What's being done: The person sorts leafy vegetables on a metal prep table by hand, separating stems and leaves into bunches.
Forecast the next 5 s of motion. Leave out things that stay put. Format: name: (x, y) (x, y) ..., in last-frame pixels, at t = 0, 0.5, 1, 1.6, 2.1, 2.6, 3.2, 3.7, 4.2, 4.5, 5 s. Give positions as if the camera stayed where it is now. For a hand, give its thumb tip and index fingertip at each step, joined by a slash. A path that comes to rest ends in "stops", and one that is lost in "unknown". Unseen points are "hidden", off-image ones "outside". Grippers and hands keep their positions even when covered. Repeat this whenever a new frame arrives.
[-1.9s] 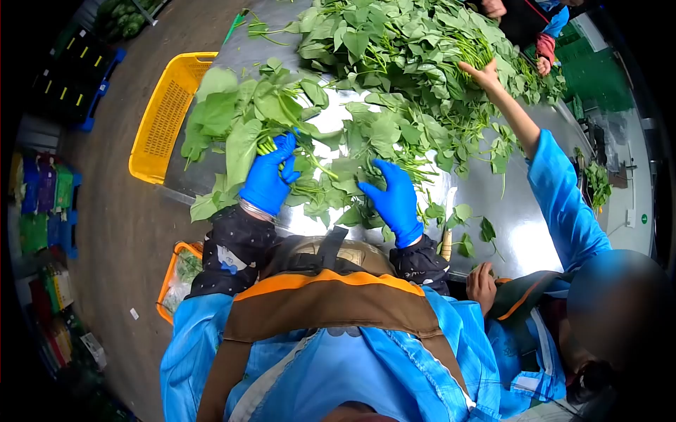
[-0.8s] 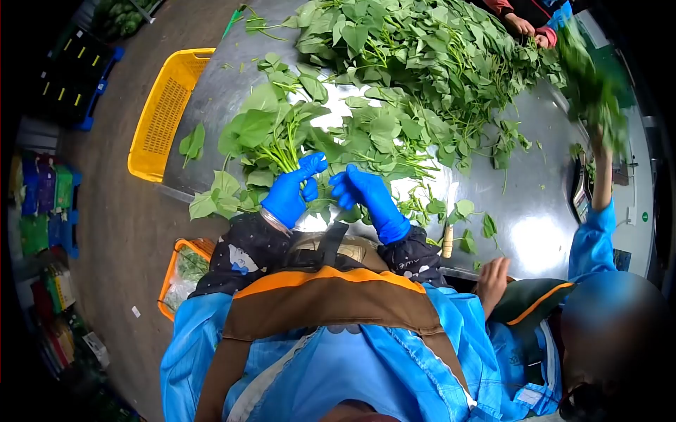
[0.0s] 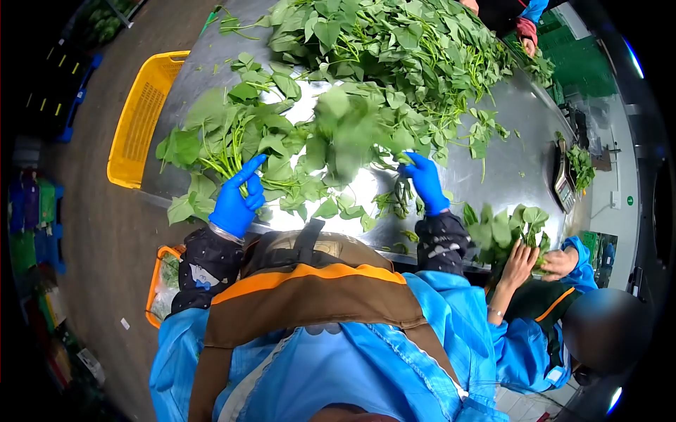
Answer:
bunch of leafy green stems: (220, 137) (252, 133) (289, 133) (298, 143) (297, 143) (262, 135) (290, 141) (254, 130) (250, 130) (266, 130) (271, 132)
left hand: (250, 171)/(264, 157) (290, 166)/(300, 159) (337, 172)/(342, 172) (328, 167)/(333, 171) (327, 177)/(334, 172) (289, 139)/(299, 150) (312, 161)/(324, 165) (288, 141)/(301, 135) (282, 137)/(295, 127) (293, 136)/(308, 129) (290, 136)/(307, 130)
right hand: (402, 163)/(398, 155) (387, 189)/(383, 187) (357, 189)/(354, 181) (345, 176)/(343, 167) (339, 171)/(337, 164) (361, 184)/(351, 175) (326, 182)/(318, 180) (341, 187)/(344, 173) (321, 219)/(314, 210) (309, 197)/(310, 199) (303, 201)/(297, 194)

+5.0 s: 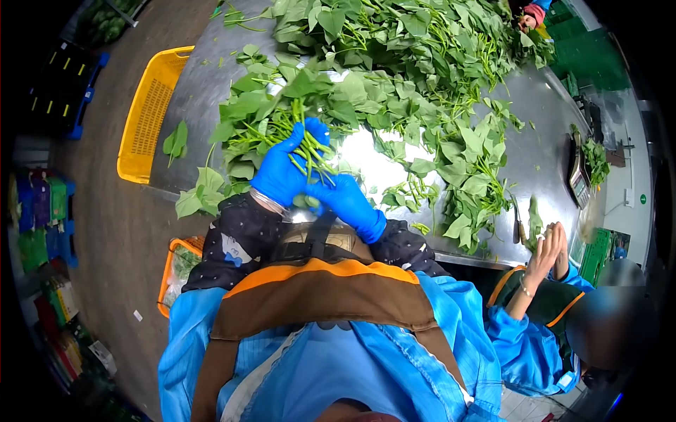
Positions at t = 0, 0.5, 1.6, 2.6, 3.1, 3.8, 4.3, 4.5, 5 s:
bunch of leafy green stems: (275, 124) (250, 115) (282, 114) (426, 89) (557, 126) (540, 159) stops
loose leaf scraps: hidden hidden hidden (275, 137) (275, 137) (275, 137) (265, 150) (207, 106) (152, 113)
left hand: (295, 128)/(313, 121) (274, 115)/(291, 110) (324, 149)/(333, 145) (380, 193)/(384, 148) (364, 176)/(366, 171) (436, 144)/(441, 123) (309, 171)/(320, 153) (230, 146)/(236, 129) (167, 94)/(159, 80)
right hand: (309, 194)/(303, 187) (327, 230)/(321, 227) (312, 188)/(321, 206) (399, 121)/(402, 115) (562, 147)/(563, 146) (533, 169)/(540, 166) (473, 146)/(474, 131) (428, 183)/(429, 170) (391, 184)/(393, 174)

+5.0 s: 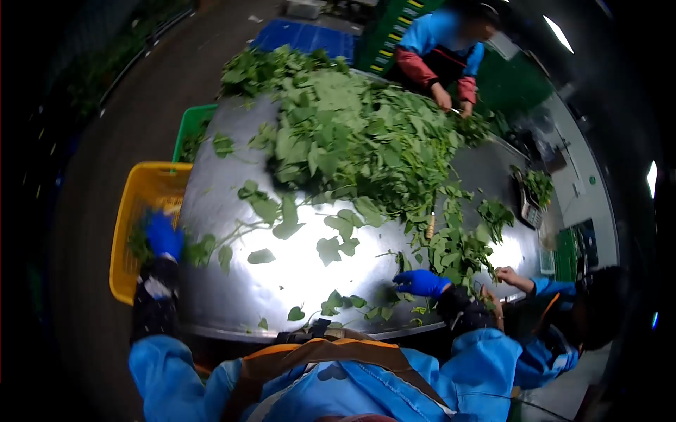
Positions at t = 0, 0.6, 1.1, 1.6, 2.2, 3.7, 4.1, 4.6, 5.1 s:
small handful of leafy stems: hidden (389, 160) (375, 172) (334, 216) (326, 257) stops
large handful of leafy stems: hidden hidden (448, 139) (448, 139) (448, 139) (451, 147) (480, 141) (484, 142) (521, 161)
left hand: (179, 229)/(167, 213) (298, 279)/(278, 233) unknown
right hand: (397, 290)/(395, 281) (420, 165)/(434, 136) (403, 185)/(402, 166) (396, 219)/(387, 197) (432, 160)/(439, 159) (438, 178)/(443, 170) (484, 168)/(483, 162) (489, 163)/(487, 161) (522, 179)/(523, 172)

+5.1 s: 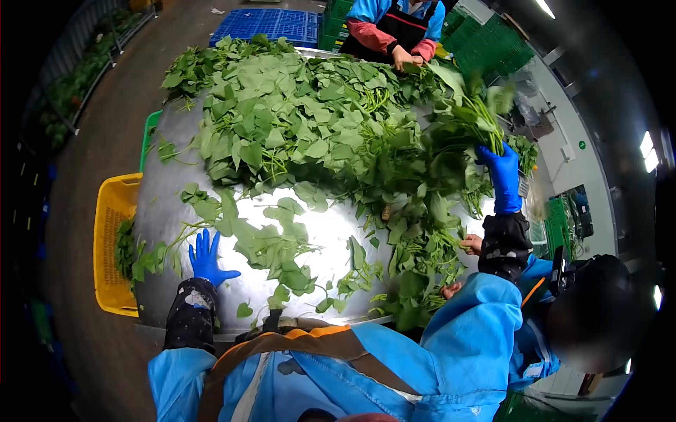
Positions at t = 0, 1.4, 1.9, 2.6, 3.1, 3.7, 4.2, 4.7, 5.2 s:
large handful of leafy stems: (465, 121) (288, 277) (368, 243) (317, 206) (294, 226) (291, 234) (257, 254) stops
handful of leafy greens: hidden hidden hidden hidden hidden hidden hidden (358, 171) (358, 149)
right hand: (480, 145)/(481, 136) (337, 291)/(332, 294) (414, 267)/(403, 258) (340, 240)/(343, 220) (332, 247)/(326, 227) (321, 258)/(313, 241) (291, 269)/(282, 260) (314, 266)/(297, 252) (378, 166)/(383, 148)

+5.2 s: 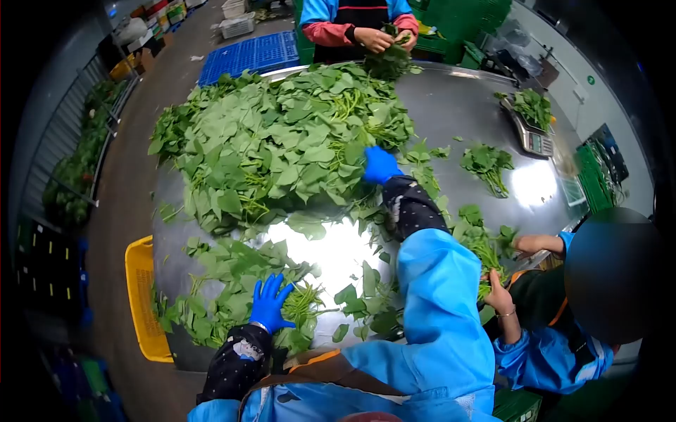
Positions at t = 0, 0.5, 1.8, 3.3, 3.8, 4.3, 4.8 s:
curved knife with wooden handle: (391, 205) (391, 205) (348, 277) (380, 296) (370, 321) (370, 321) hidden
large handful of leafy stems: (259, 290) (259, 290) (248, 277) (275, 266) (239, 292) stops
handful of leafy greens: (336, 164) (289, 228) hidden hidden hidden hidden hidden
left hand: (294, 325)/(292, 286) (302, 312)/(302, 274) (279, 295)/(278, 269) (276, 294)/(300, 285) (259, 326)/(266, 308) (254, 325)/(245, 309) (265, 332)/(266, 319)
right hand: (366, 175)/(367, 153) (338, 233)/(337, 221) (353, 301)/(360, 291) (386, 311)/(395, 299) (293, 312)/(297, 305) (285, 303)/(292, 301) (276, 310)/(282, 314)

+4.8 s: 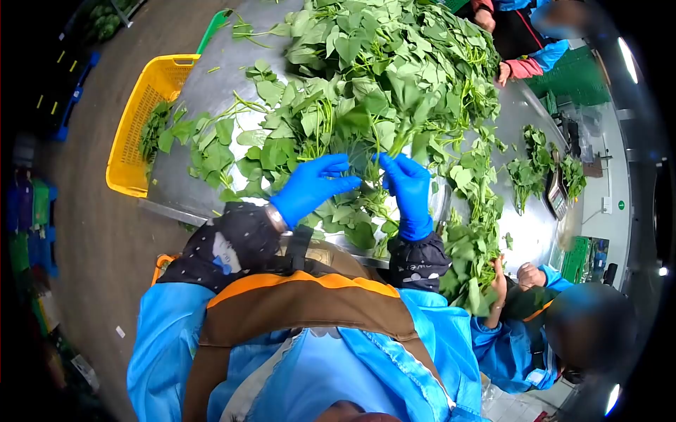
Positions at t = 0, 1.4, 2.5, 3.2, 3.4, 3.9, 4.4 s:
small bunch of green shoots: (389, 118) (231, 168) (260, 136) (173, 121) (193, 144) (222, 182) (207, 142)
few long leafy stems: hidden hidden hidden (337, 144) (337, 144) (323, 125) (334, 135)
left hand: (351, 177)/(353, 166) (275, 176)/(291, 178) (291, 165)/(296, 163) (188, 121)/(202, 127) (202, 162)/(224, 166) (248, 213)/(260, 205) (260, 162)/(268, 158)
right hand: (382, 160)/(380, 168) (321, 147)/(333, 154) (301, 180)/(297, 176) (331, 237)/(326, 225) (344, 204)/(345, 187) (330, 171)/(328, 177) (331, 188)/(324, 191)

